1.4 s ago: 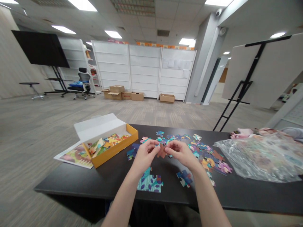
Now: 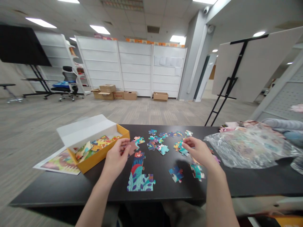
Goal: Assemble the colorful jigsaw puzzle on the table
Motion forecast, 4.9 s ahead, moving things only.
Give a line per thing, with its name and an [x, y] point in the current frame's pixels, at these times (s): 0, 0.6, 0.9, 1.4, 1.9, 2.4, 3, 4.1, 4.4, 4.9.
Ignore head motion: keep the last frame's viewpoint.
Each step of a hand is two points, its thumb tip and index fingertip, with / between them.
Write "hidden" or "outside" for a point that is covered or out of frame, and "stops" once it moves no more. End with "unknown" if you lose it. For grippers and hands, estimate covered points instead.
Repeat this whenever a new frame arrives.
brown puzzle piece: [133, 148] [122, 164] [124, 165] [120, 166] [116, 167] [110, 168] stops
blue puzzle piece with red patch: [176, 174] [176, 174] [176, 174] [176, 174] [175, 171] [178, 169] [177, 163] [166, 153] [162, 148] [163, 148]
left hand: [131, 146]/[130, 141] [120, 157]/[117, 159] [120, 158]/[117, 160] [124, 153]/[125, 153] [140, 159]/[139, 157] [143, 166]/[142, 158] stops
right hand: [182, 145]/[183, 146] [200, 160]/[201, 163] [197, 172]/[194, 163] [196, 173]/[190, 161] [179, 182]/[174, 165] [179, 175]/[182, 166] [177, 166]/[179, 161] [168, 149]/[170, 151] [166, 144]/[167, 140] [180, 148]/[179, 144]

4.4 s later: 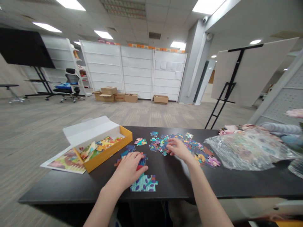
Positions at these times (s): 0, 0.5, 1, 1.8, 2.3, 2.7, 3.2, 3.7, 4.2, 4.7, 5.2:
brown and teal puzzle piece with yellow flower: hidden [179, 148] [176, 153] [177, 163] [171, 170] [169, 174] [164, 176] stops
left hand: [146, 166]/[145, 159] [146, 166]/[145, 158] [146, 166]/[145, 159] [150, 168]/[150, 162] [158, 193]/[156, 177] [160, 189]/[158, 175] [160, 189]/[157, 173] [162, 187]/[160, 174] [162, 184]/[161, 173] [161, 183]/[160, 175] [160, 183]/[158, 176]
right hand: [168, 145]/[168, 142] [181, 149]/[180, 146] [175, 156]/[173, 155] [176, 157]/[179, 157] [172, 168]/[170, 164] [169, 171]/[172, 168] [165, 174]/[167, 170] [165, 175]/[167, 171] [174, 159]/[176, 160] [204, 143]/[204, 144] [182, 146]/[183, 144]

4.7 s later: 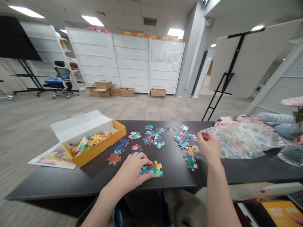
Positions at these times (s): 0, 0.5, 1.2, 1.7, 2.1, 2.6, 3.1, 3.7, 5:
teal puzzle piece with pink flower: [178, 137] [177, 138] [175, 139] [168, 166] [167, 169] stops
turquoise and white puzzle piece: [184, 145] [184, 145] [184, 145] [184, 145] [184, 145] [184, 145] [184, 145] [183, 147] [176, 144]
left hand: [154, 174]/[153, 167] [153, 175]/[151, 168] [152, 176]/[150, 168] [152, 176]/[151, 167] [152, 176]/[153, 168] [164, 179]/[163, 168] [162, 179]/[162, 167] stops
right hand: [198, 135]/[198, 136] [177, 139]/[178, 136] [176, 137]/[175, 134] [166, 161]/[166, 156] [164, 165]/[165, 159] [164, 167]/[164, 160] [190, 142]/[190, 144] [186, 147]/[188, 144] [180, 143]/[179, 139]

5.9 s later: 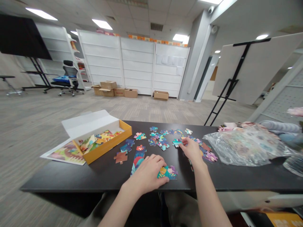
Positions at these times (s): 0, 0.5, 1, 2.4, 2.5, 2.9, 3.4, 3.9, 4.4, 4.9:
yellow and green puzzle piece: [143, 136] [143, 136] [143, 135] [142, 136] [142, 136] [142, 136] [168, 144] [178, 159] [172, 156] [173, 156]
left hand: [168, 181]/[166, 169] [167, 178]/[166, 166] [143, 137]/[142, 132] [138, 140]/[138, 136] [140, 139]/[141, 134] [140, 139]/[141, 132] [167, 144]/[165, 144] [174, 167]/[175, 152] [172, 162]/[173, 152] [172, 161]/[172, 154]
right hand: [181, 144]/[182, 143] [178, 143]/[180, 145] [178, 141]/[177, 142] [175, 145]/[175, 145] [175, 145]/[175, 146] [174, 146]/[174, 146] [170, 146]/[169, 142] [178, 158]/[177, 155] [193, 151]/[193, 148] [197, 174]/[195, 162]

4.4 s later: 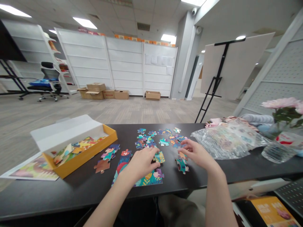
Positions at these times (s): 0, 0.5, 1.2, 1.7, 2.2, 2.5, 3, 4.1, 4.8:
blue puzzle piece with red patch: [151, 144] [151, 144] [151, 144] [151, 144] [151, 144] [151, 144] [151, 144] [153, 145] [162, 142]
yellow and green puzzle piece: [159, 158] [161, 157] [178, 169] [185, 173] [183, 173] stops
dark teal patterned puzzle piece: [182, 165] [181, 164] [187, 151] [170, 150] [149, 152] [142, 154] [118, 148] [116, 152] [115, 152]
left hand: [159, 164]/[160, 154] [159, 163]/[160, 155] [178, 179]/[176, 168] [180, 177]/[179, 171] [149, 160]/[150, 147] [142, 160]/[144, 149] [118, 151]/[118, 145] [116, 154]/[114, 152] [115, 154]/[114, 151]
right hand: [179, 151]/[179, 147] [185, 173]/[183, 161] [190, 147]/[190, 147] [172, 147]/[173, 147] [150, 149]/[153, 147] [143, 150]/[147, 149] [183, 137]/[183, 137] [156, 145]/[158, 146] [161, 145]/[160, 142]

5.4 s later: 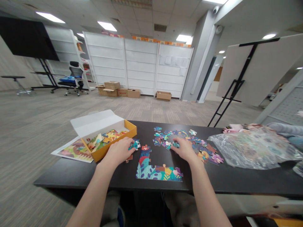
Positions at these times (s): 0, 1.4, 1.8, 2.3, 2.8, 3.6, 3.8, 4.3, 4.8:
turquoise and white puzzle piece: [180, 143] [180, 143] [180, 143] [180, 143] [180, 143] [179, 144] [177, 145] [173, 148] [173, 148]
purple, white and teal puzzle piece: [169, 145] [186, 165] [187, 171] stops
left hand: [134, 148]/[134, 145] [173, 183]/[171, 167] [177, 182]/[174, 165] [185, 181]/[182, 168] [185, 180]/[181, 169] [180, 183]/[177, 170] stops
right hand: [172, 146]/[172, 142] [180, 156]/[183, 156] [183, 165]/[185, 164] [197, 161]/[196, 162] [203, 174]/[199, 168] [182, 154]/[179, 150] [180, 156]/[177, 153] [212, 152]/[211, 151] [204, 141]/[202, 141]

